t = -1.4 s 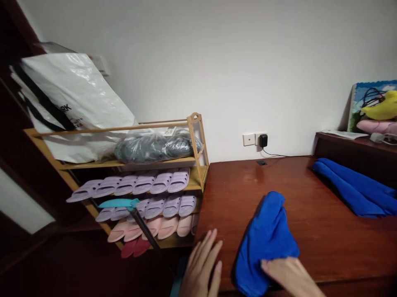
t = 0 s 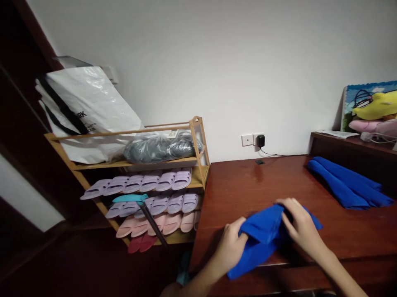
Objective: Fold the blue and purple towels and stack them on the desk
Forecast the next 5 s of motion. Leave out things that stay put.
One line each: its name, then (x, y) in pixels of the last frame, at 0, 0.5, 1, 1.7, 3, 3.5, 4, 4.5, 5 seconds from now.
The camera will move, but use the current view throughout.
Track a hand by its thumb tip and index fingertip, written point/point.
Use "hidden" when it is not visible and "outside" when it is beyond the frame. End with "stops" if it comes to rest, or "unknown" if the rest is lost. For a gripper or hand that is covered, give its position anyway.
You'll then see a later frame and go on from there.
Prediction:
blue towel with white tag: (268, 234) (258, 233) (258, 235) (251, 224) (276, 229) (279, 224) (280, 230) (279, 229) (275, 227)
left hand: (248, 230)/(256, 230) (217, 225)/(221, 205) (236, 272)/(239, 241) (220, 261)/(229, 261) (223, 234)/(224, 215) (223, 235)/(225, 215) (221, 235)/(224, 215) (218, 222)/(220, 210) (220, 203)/(218, 192)
right hand: (279, 210)/(273, 203) (248, 244)/(248, 222) (267, 221)/(260, 205) (231, 282)/(227, 264) (338, 197)/(343, 191) unknown

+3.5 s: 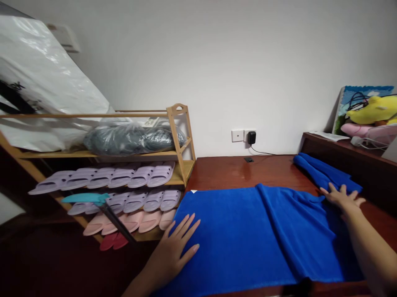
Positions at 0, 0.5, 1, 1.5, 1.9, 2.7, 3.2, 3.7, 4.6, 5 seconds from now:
left hand: (196, 247)/(202, 222) (194, 247)/(200, 222) (192, 231)/(197, 215) (199, 206)/(199, 193) (193, 202)/(193, 190) (197, 202)/(193, 190) (197, 202)/(193, 190) (212, 242)/(218, 218) unknown

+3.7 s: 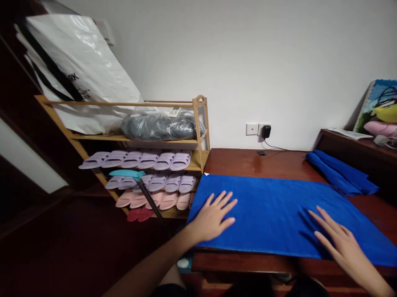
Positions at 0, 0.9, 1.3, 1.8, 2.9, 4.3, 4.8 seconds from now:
blue towel with white tag: (276, 214) (274, 217) (272, 219) (256, 218) (250, 214) (231, 217) (234, 214)

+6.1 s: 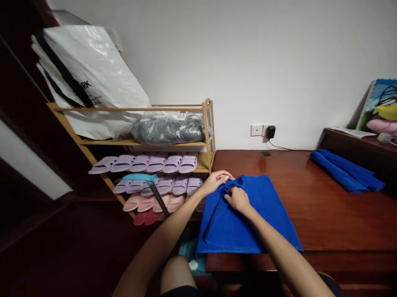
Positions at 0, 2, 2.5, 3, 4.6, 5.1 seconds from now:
blue towel with white tag: (248, 214) (277, 222) (280, 225) (280, 226) (285, 212) (280, 213)
left hand: (229, 180)/(230, 178) (228, 211)/(228, 194) (224, 217)/(225, 198) (226, 213)/(227, 196) (235, 214)/(232, 197) (236, 214)/(232, 198)

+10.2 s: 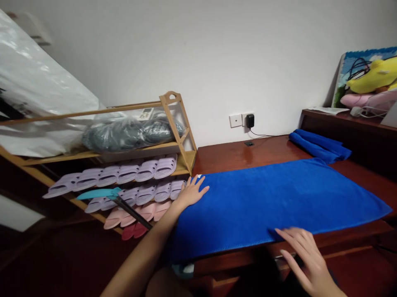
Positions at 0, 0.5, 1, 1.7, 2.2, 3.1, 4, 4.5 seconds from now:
blue towel with white tag: (264, 203) (268, 198) (267, 199) (243, 194) (228, 182) (232, 168) hidden (230, 213)
left hand: (208, 187)/(204, 176) (259, 164)/(256, 164) (260, 161)/(258, 160) (202, 132)/(202, 127) (179, 125)/(183, 122) (170, 120)/(171, 116) (44, 127)/(65, 125) (187, 164)/(187, 164)
right hand: (282, 249)/(276, 227) (285, 246)/(287, 227) (289, 246)/(288, 231) (305, 150)/(304, 142) (291, 118)/(296, 109) (311, 95)/(319, 83) unknown

